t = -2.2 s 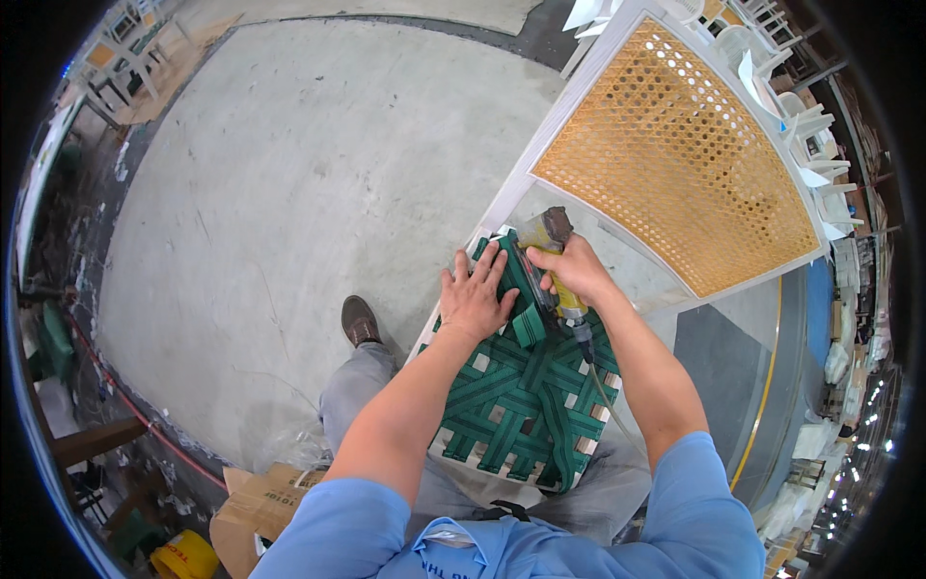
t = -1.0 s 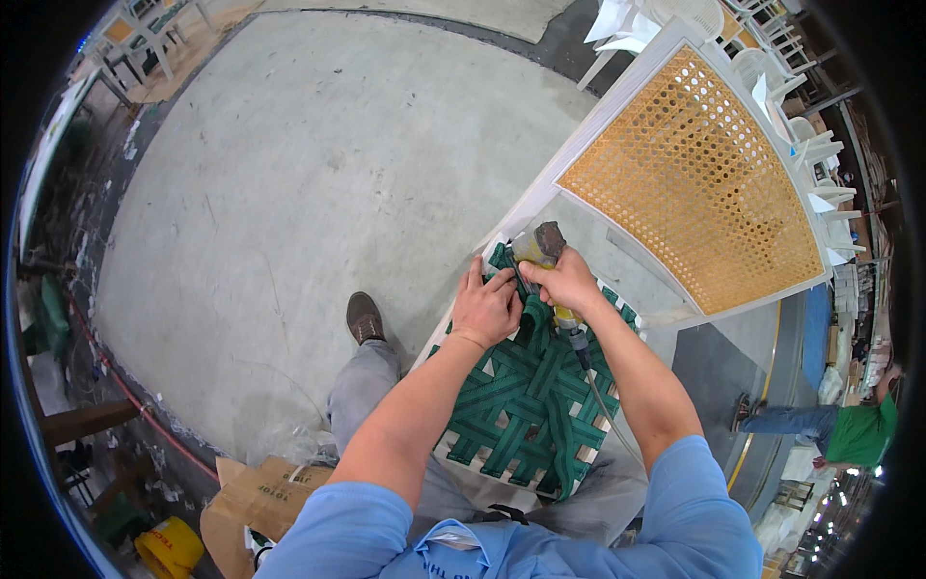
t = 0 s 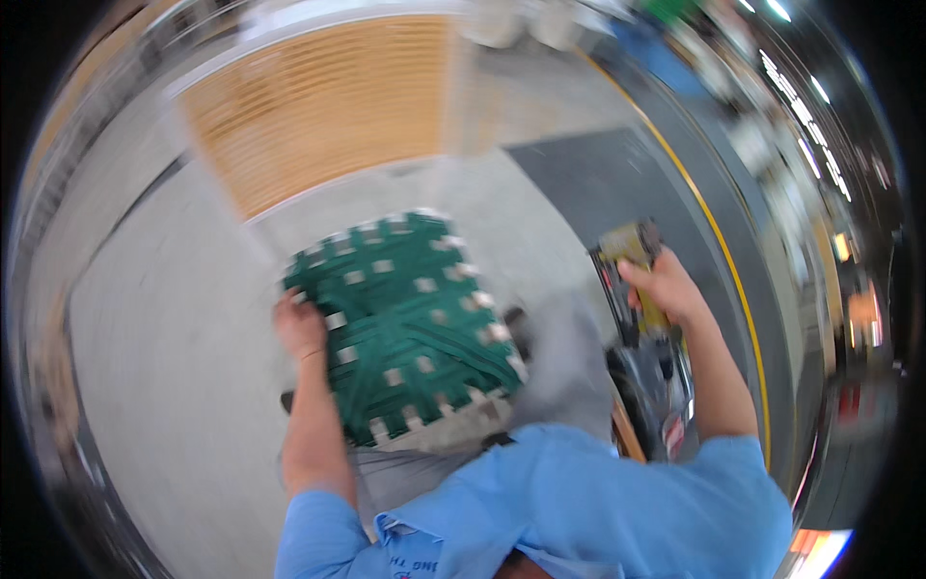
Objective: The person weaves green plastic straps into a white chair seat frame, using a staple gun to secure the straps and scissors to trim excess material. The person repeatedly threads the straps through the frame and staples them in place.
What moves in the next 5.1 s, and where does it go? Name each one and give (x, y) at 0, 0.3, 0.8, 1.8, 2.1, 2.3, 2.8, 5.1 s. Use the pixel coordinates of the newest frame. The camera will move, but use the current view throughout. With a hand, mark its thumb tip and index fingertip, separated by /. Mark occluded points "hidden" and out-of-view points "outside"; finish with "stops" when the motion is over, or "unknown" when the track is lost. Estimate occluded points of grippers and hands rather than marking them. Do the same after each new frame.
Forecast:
white chair with cane back and green webbed seat: (379, 261) (374, 260) (353, 265) (341, 254) stops
yellow pneumatic staple gun: (637, 282) (688, 372) (662, 359) (686, 378) stops
long green webbing strap: (340, 316) (328, 298) (328, 298) (414, 366) (437, 375) (445, 371) (399, 350) (388, 386)
left hand: (304, 304)/(296, 289) (389, 347)/(393, 343) (438, 393)/(446, 395) (474, 405)/(483, 414) (555, 457)/(557, 451) (550, 454)/(550, 450) (364, 377)/(370, 393) (436, 394)/(423, 411)
right hand: (616, 266)/(616, 262) (683, 347)/(675, 352) (662, 342)/(672, 338) (449, 346)/(445, 354) (373, 316)/(370, 342) (374, 308)/(373, 328) (407, 358)/(414, 374) (593, 357)/(589, 347)

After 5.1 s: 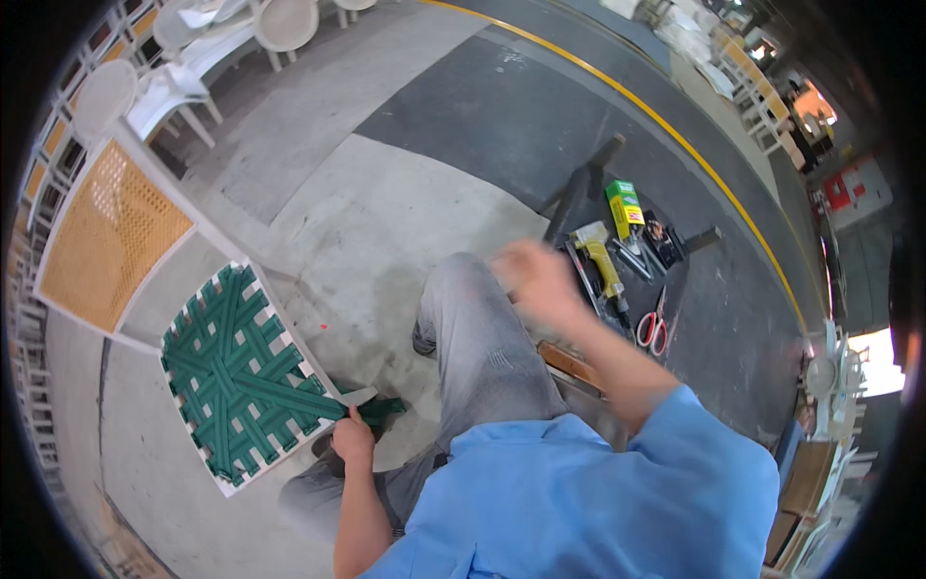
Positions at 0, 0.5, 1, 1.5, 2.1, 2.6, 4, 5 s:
yellow pneumatic staple gun: (599, 265) (623, 252) (348, 376) (337, 386) (336, 397) (343, 374) (540, 263) (619, 271)
long green webbing strap: (318, 407) (332, 373) (342, 361) (345, 358) (339, 358) (313, 384) (317, 404) (307, 388)
left hand: (361, 396)/(363, 416) (370, 388)/(375, 408) (377, 382)/(380, 396) (376, 385)/(382, 390) (377, 383)/(379, 390) (291, 384)/(308, 380) (312, 388)/(321, 386) (321, 396)/(322, 396)
right hand: (469, 299)/(463, 287) (613, 263)/(612, 239) (349, 363)/(360, 356) (333, 385)/(344, 372) (330, 397)/(341, 385) (333, 376)/(344, 366) (519, 257)/(523, 249) (656, 344)/(670, 324)

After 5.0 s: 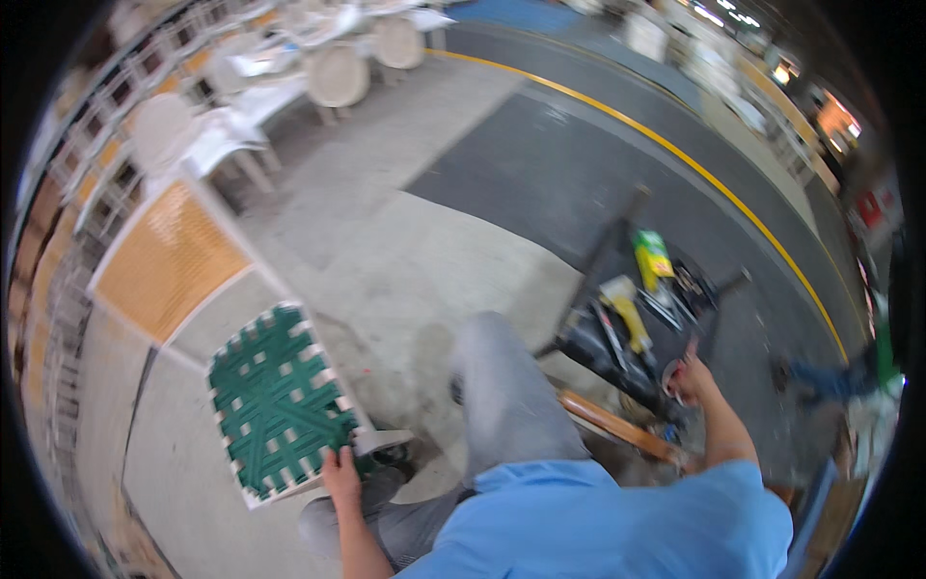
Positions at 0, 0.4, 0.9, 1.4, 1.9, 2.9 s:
red and white handled scissors: (680, 371) (685, 363) (356, 401) (348, 412) (375, 377) (677, 362)
long green webbing strap: (336, 439) (341, 453) (340, 446) (343, 451) (355, 461) (412, 455)
left hand: (347, 444)/(349, 446) (324, 446)/(334, 442) (315, 436)/(326, 435) (321, 440)/(332, 440) (341, 456)/(351, 457) (306, 455)/(322, 434)
right hand: (674, 382)/(687, 360) (677, 371)/(679, 345) (392, 401)/(371, 386) (380, 396)/(359, 402) (391, 378)/(375, 356) (678, 345)/(691, 333)

